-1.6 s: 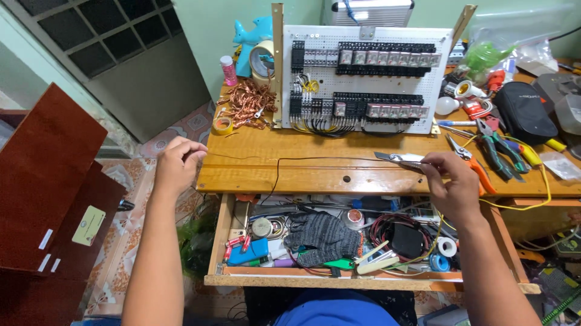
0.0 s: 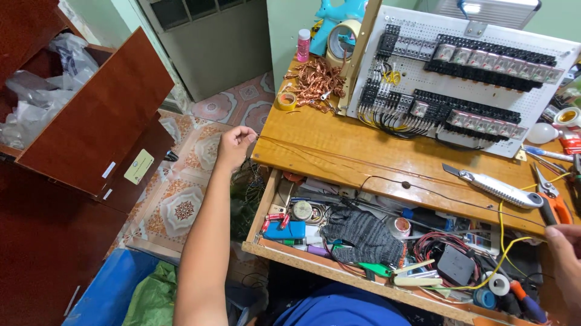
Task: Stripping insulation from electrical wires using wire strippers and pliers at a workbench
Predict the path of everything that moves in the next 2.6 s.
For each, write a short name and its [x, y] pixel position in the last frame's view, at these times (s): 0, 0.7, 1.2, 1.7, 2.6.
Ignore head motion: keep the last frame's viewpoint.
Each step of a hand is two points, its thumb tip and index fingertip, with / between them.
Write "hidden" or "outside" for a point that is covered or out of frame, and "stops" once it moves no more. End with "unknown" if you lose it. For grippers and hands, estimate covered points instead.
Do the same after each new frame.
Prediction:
thin black wire with exposed copper core: [386, 179] [379, 187] [376, 187] [359, 200] [443, 246]
left hand: [253, 136]/[254, 135] [246, 146]/[254, 139] [250, 135]/[252, 134] [276, 95]/[273, 102] [413, 231]/[430, 202]
right hand: [552, 230]/[550, 229] [514, 242]/[515, 239] [509, 245]/[510, 241] [440, 303]/[424, 286] [480, 193]/[474, 186]

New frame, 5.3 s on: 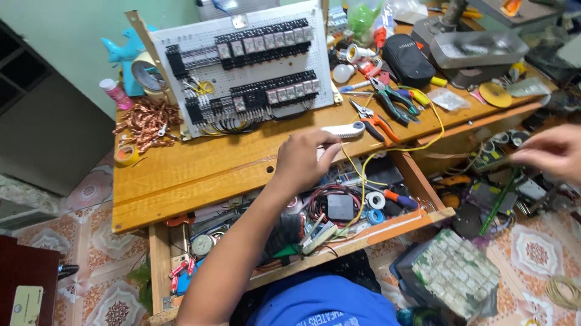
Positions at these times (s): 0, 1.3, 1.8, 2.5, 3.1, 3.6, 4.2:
thin black wire with exposed copper core: [427, 156] [325, 152] [319, 156] [315, 157] [320, 154] [315, 157] [287, 158]
left hand: [339, 148]/[338, 143] [311, 158]/[314, 155] [312, 165]/[310, 162] [307, 164]/[307, 161] [307, 162]/[306, 159] [305, 160]/[303, 158] [253, 168]/[251, 166]
right hand: [510, 161]/[514, 148] [340, 148]/[341, 147] [327, 147]/[332, 145] [327, 157]/[332, 151] [347, 157]/[349, 156] [334, 141]/[340, 140] [336, 159]/[341, 158]

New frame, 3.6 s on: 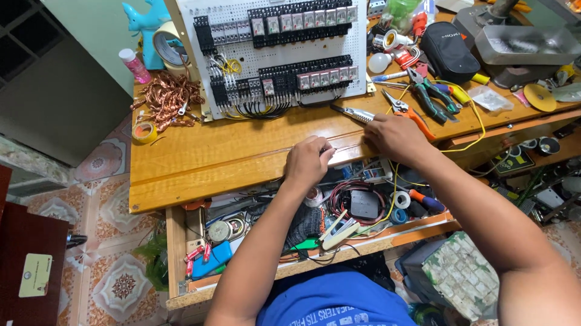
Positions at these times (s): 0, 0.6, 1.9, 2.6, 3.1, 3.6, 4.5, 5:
thin black wire with exposed copper core: [343, 150] [315, 149] [300, 166] [280, 167] [266, 165] [258, 170] [289, 161] [270, 165]
white utility knife: [361, 116] [361, 116] [361, 116] [366, 122] [352, 119] [338, 129] [162, 192] [144, 200]
left hand: [332, 153]/[330, 151] [278, 158]/[276, 155] [232, 184]/[216, 197] [210, 180]/[195, 194] [185, 181]/[187, 184] [161, 193]/[163, 191] [133, 195]/[132, 195] [133, 199]/[131, 196]
right hand: [365, 135]/[370, 134] [365, 154]/[370, 154] [375, 155]/[374, 150] [365, 131]/[364, 116] [363, 120]/[355, 104] [352, 134]/[339, 111] [190, 185]/[179, 181] [161, 193]/[158, 191]

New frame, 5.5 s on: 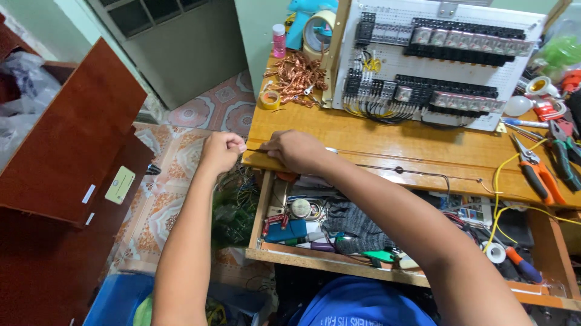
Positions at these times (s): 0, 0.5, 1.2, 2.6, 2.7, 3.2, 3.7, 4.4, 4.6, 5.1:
thin black wire with exposed copper core: [368, 166] [375, 166] [366, 165] [370, 167] [371, 167] [436, 171] [368, 132] [397, 176] [399, 170] [390, 149]
white utility knife: [277, 151] [267, 150] [278, 149] [264, 152] [265, 152] [388, 170] [400, 161] [425, 142] stops
left hand: [242, 148]/[246, 146] [247, 147]/[248, 145] [245, 147]/[248, 144] [244, 149]/[243, 150] [242, 148]/[242, 150] [249, 124]/[259, 127] [362, 132]/[364, 129] [389, 169]/[380, 167] [390, 174]/[389, 171] [377, 153]/[378, 162]
right hand: [269, 152]/[266, 152] [262, 151]/[267, 155] [263, 152]/[264, 152] [265, 152]/[262, 152] [266, 155]/[264, 152] [339, 147]/[332, 131] [354, 141]/[354, 137] [397, 174]/[396, 171] [416, 162]/[412, 160] [525, 180]/[545, 168]

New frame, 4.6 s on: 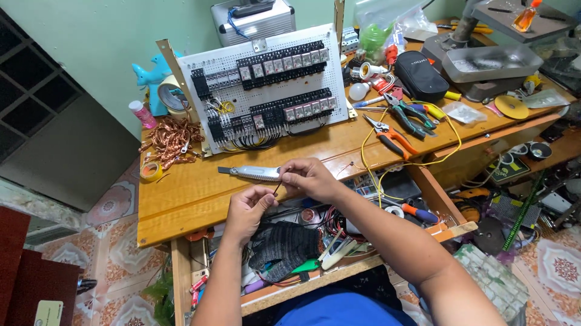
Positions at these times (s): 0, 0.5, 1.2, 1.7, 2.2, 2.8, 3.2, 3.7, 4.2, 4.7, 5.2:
thin black wire with exposed copper core: [277, 187] [264, 173] [255, 165] [283, 139] [300, 150] [301, 152] [305, 151] [302, 155] [299, 165] [294, 160] [288, 156]
orange-handled snips: [389, 138] [387, 131] [382, 121] [303, 156] [307, 163] [307, 166] [313, 167] [310, 168] [308, 167] [315, 160] [363, 135]
left hand: [274, 194]/[275, 191] [254, 181]/[260, 187] [257, 169]/[260, 167] [273, 144]/[279, 145] [296, 159]/[296, 158] [294, 162]/[296, 162] [321, 186]/[301, 173] [307, 165]/[295, 184] [305, 164]/[293, 184] [286, 158]/[290, 160] [281, 157]/[280, 161]
right hand: [283, 177]/[278, 177] [385, 147]/[394, 131] [365, 134]/[356, 116] [304, 176]/[284, 140] [306, 179]/[295, 166] [313, 175]/[306, 163] [318, 178]/[305, 160] [309, 188]/[293, 168] [307, 186]/[290, 164] [324, 171]/[304, 146] [356, 146]/[363, 124]

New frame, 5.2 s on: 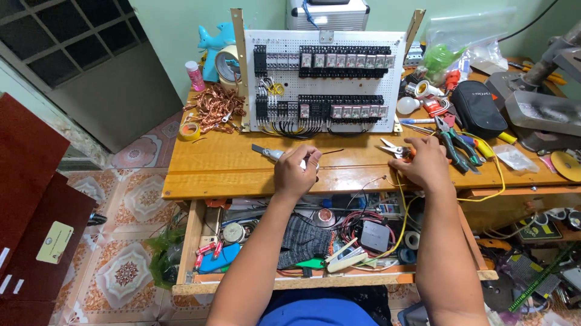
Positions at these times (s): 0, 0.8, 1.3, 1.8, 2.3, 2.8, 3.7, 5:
thin black wire with exposed copper core: [327, 152] [319, 172] [313, 176] [310, 185] [363, 191] [361, 190] [305, 141] [327, 153]
orange-handled snips: [405, 152] [412, 160] [412, 160] [412, 160] [410, 154] [417, 147] [330, 156] [335, 157]
left hand: [320, 151]/[317, 155] [314, 151]/[317, 145] [304, 151]/[308, 149] [304, 148]/[303, 141] [311, 147]/[310, 150] [297, 143]/[300, 143] [302, 146]/[305, 147] [333, 159]/[313, 176]
right hand: [394, 161]/[406, 141] [316, 178]/[327, 196] [312, 184]/[321, 202] [306, 182]/[308, 189] [399, 169]/[410, 148] [411, 155]/[412, 137] [330, 173]/[319, 143] [326, 176]/[320, 156]

